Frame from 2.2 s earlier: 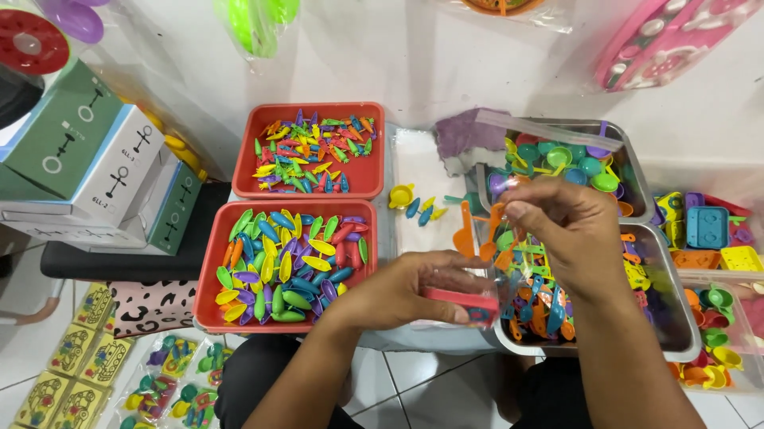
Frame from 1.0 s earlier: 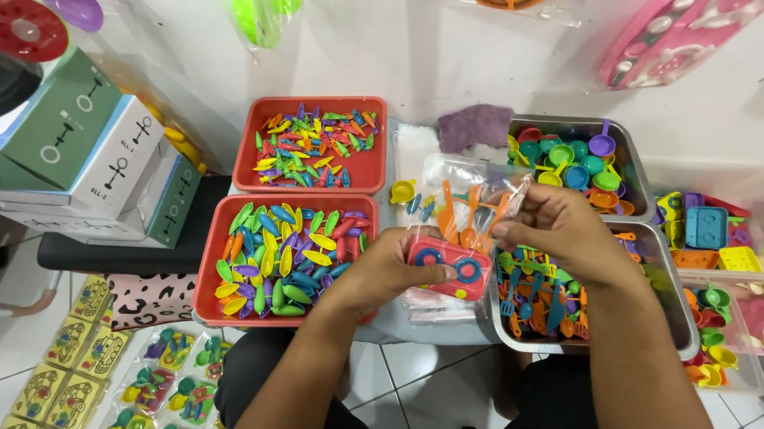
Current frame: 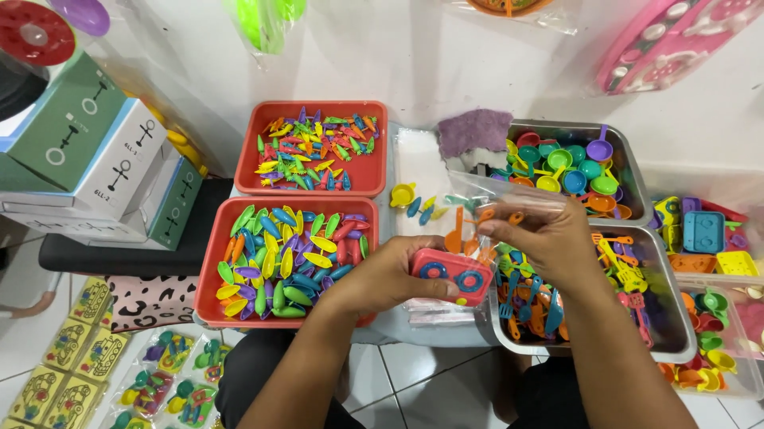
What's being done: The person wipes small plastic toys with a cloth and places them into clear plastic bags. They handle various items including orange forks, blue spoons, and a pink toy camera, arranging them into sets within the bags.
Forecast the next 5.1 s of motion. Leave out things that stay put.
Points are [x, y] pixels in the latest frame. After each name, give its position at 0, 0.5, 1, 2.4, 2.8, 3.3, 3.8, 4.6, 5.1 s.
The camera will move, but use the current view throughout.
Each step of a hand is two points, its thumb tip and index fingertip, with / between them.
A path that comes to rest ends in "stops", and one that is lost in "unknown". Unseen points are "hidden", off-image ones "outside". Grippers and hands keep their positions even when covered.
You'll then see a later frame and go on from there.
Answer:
clear plastic bag: [483, 224] [471, 218] [471, 218] [467, 222] [467, 222] [458, 220] [417, 237] [410, 234] [399, 237]
pink toy stove with blue burners: [451, 275] [450, 267] [447, 265] [448, 263] [448, 262] [448, 257] [426, 303] [411, 298] [408, 298]
bunch of orange toy utensils: [474, 232] [476, 222] [465, 227] [451, 239] [454, 237] [451, 236] [430, 283] [409, 277] [404, 275]
left hand: [450, 298]/[455, 273] [450, 291]/[459, 265] [445, 290]/[450, 267] [445, 292]/[452, 264] [447, 289]/[451, 264] [451, 289]/[449, 231] [408, 216]/[420, 195] [401, 199]/[408, 183] [395, 199]/[402, 185]
right hand: [480, 228]/[484, 214] [502, 219]/[499, 194] [510, 219]/[507, 198] [490, 240]/[487, 225] [491, 239]/[493, 229] [499, 218]/[487, 215] [447, 262]/[440, 263] [482, 222]/[475, 193] [458, 206]/[468, 194]

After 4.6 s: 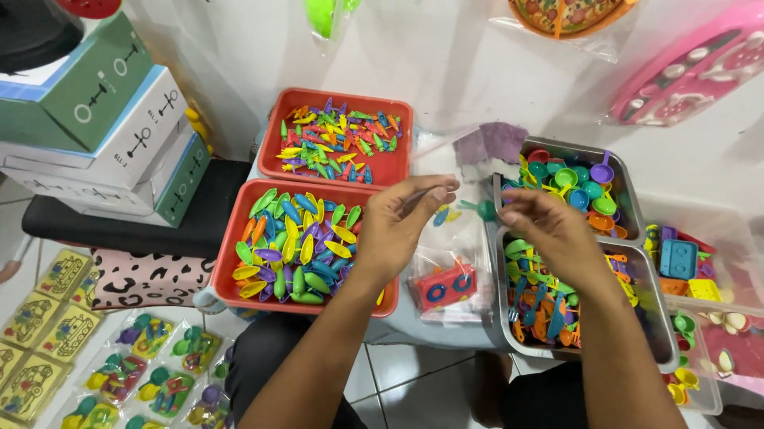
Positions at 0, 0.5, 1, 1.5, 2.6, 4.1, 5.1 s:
clear plastic bag: [450, 226] [437, 229] [435, 226] [441, 221] [447, 223] [478, 231] [476, 227]
bunch of orange toy utensils: [445, 267] [439, 266] [435, 263] [444, 258] [448, 255] [460, 261] [455, 271]
green toy pan: [483, 210] [474, 209] [467, 209] [440, 174] stops
yellow toy pot: hidden hidden hidden hidden hidden [497, 202] [460, 244]
left hand: [446, 192]/[454, 178] [438, 192]/[447, 179] [439, 187]/[449, 172] [441, 184]/[449, 171] [438, 184]/[445, 170] [481, 234]/[488, 217] [469, 215]/[480, 184]
right hand: [504, 225]/[498, 198] [472, 210]/[483, 200] [470, 195]/[471, 185] [484, 193]/[483, 169] [463, 181]/[460, 171] [509, 212]/[529, 199] [507, 222]/[509, 215]

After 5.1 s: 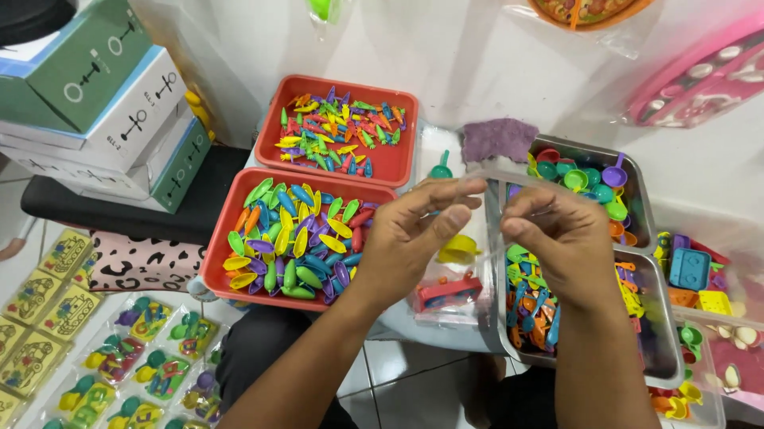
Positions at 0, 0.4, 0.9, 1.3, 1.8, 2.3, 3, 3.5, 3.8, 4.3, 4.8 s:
clear plastic bag: [475, 232] [527, 223] [405, 131] [386, 118] [432, 136] [475, 157] [579, 224] [533, 228] [514, 228] [448, 228] [434, 212]
pink toy stove with blue burners: [448, 293] [466, 276] [433, 220] [409, 213] [439, 243] [444, 273] [489, 304] [470, 328] [457, 325] [384, 258] [361, 217]
bunch of orange toy utensils: [451, 278] [447, 237] [443, 191] [417, 180] [454, 210] [465, 241] [484, 279] [498, 305] [482, 303] [437, 265] [396, 229]
yellow toy pot: [457, 249] [468, 261] [410, 192] [385, 180] [419, 207] [435, 233] [480, 279] [473, 281] [467, 276] [425, 237] [440, 217]
pair of yellow toy vegetables: [453, 211] [453, 211] [453, 211] [453, 211] [503, 197] [570, 178] [662, 194] [655, 225] [581, 195] [572, 200] [591, 198]
left hand: [466, 220]/[480, 187] [476, 311]/[503, 244] [437, 204]/[437, 167] [414, 185]/[411, 155] [440, 205]/[450, 187] [460, 253]/[467, 223] [495, 303]/[508, 272] [485, 312]/[494, 273] [463, 318]/[477, 268] [416, 250]/[412, 213] [399, 208]/[414, 161]
right hand: [508, 228]/[511, 221] [589, 210]/[597, 208] [536, 181]/[532, 157] [474, 202]/[462, 193] [468, 212]/[463, 206] [581, 193]/[592, 173] [655, 200]/[671, 196] [651, 214]/[645, 215] [589, 190]/[578, 200] [580, 197]/[567, 198] [594, 197]/[583, 202]

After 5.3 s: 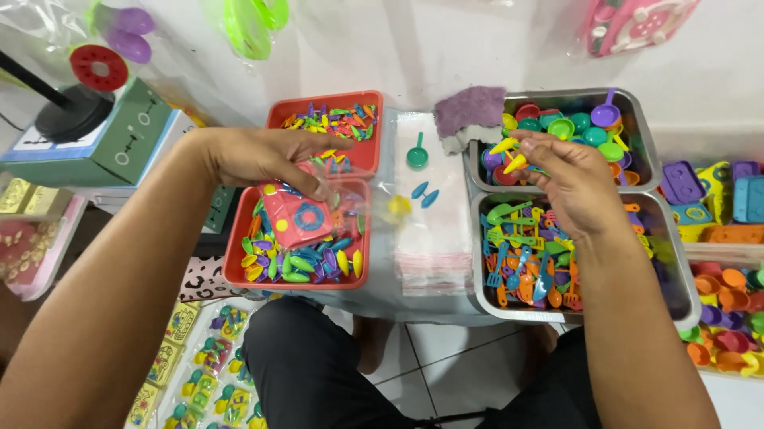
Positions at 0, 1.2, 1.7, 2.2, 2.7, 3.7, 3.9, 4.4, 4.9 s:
clear plastic bag: [370, 205] [441, 186] [418, 171] [395, 184] [382, 197] [392, 210] [391, 205] [423, 203] [400, 196]
pink toy stove with blue burners: [297, 213] [442, 226] [418, 243] [388, 246] [365, 252] hidden hidden hidden [388, 240]
pair of yellow toy vegetables: [510, 154] [476, 177] [443, 201] [437, 166] [417, 194] [401, 205] [388, 204] [397, 215] [405, 223]
left hand: [317, 191]/[347, 148] [431, 213]/[444, 194] [410, 201]/[428, 188] [398, 206]/[412, 189] [384, 218]/[388, 196] [396, 231]/[391, 206] [392, 223]/[393, 201] [412, 242]/[423, 224] [384, 202]/[388, 169]
right hand: [530, 144]/[522, 153] [490, 175]/[489, 182] [455, 194]/[455, 198] [445, 169]/[457, 162] [422, 199]/[435, 188] [409, 212]/[413, 199] [394, 217]/[405, 175] [436, 184]/[460, 126] [424, 239]/[423, 224]

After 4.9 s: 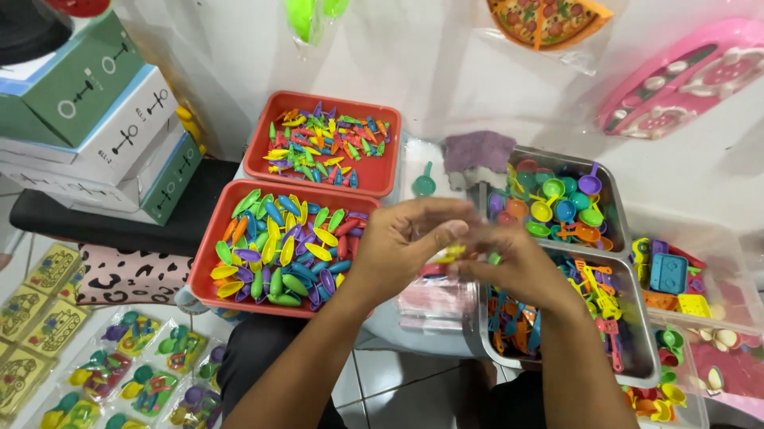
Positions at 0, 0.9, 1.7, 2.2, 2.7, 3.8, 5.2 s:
clear plastic bag: [454, 226] [528, 181] [531, 177] [514, 194] [494, 195] [424, 224] [436, 228]
pink toy stove with blue burners: [432, 269] [472, 255] [481, 253] [473, 241] [470, 237] [420, 287] [422, 276]
pair of yellow toy vegetables: [450, 254] [474, 229] [470, 232] [469, 232] [459, 225] [407, 294] [411, 285]
left hand: [463, 233]/[466, 199] [461, 264]/[467, 243] [461, 265]/[462, 239] [462, 254]/[460, 234] [460, 254]/[458, 232] [421, 195]/[430, 169] [430, 208]/[449, 189]
right hand: [455, 272]/[455, 256] [496, 228]/[497, 221] [499, 220]/[507, 200] [486, 228]/[487, 218] [481, 228]/[484, 215] [443, 301]/[427, 248] [497, 319]/[487, 308]

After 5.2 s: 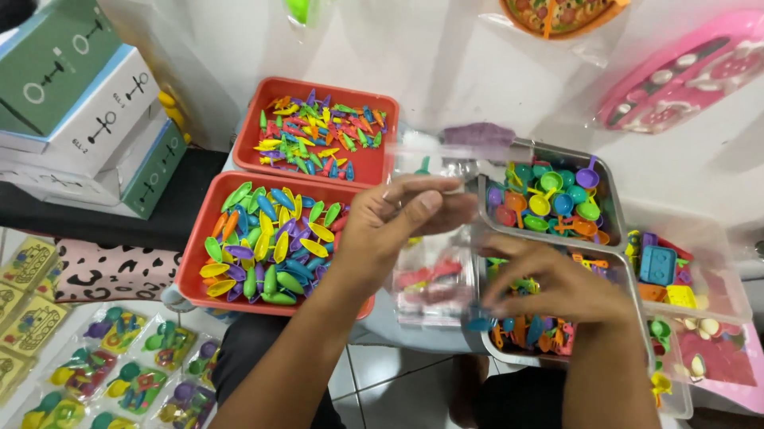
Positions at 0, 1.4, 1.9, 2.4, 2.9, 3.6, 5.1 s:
clear plastic bag: [442, 226] [451, 275] [444, 275] [434, 265] [521, 214] [504, 197] [484, 198]
pink toy stove with blue burners: [427, 276] [423, 337] [420, 338] [421, 329] [462, 284] [462, 284] [458, 273]
pair of yellow toy vegetables: [415, 286] [407, 339] [404, 338] [406, 330] [446, 287] [451, 278] [447, 269]
pair of blue toy vegetables: hidden [507, 221] [486, 230] [459, 254] [539, 234] [523, 217] [477, 258]
left hand: [436, 205]/[455, 185] [466, 250]/[472, 224] [461, 240]/[469, 221] [461, 224]/[467, 203] [456, 321]/[476, 278] [456, 299]/[469, 273] [459, 293]/[466, 260]
right hand: [501, 317]/[490, 306] [518, 232]/[523, 209] [503, 234]/[515, 186] [446, 278]/[444, 262] [510, 262]/[518, 238] [577, 210]/[575, 186] [487, 242]/[480, 236]

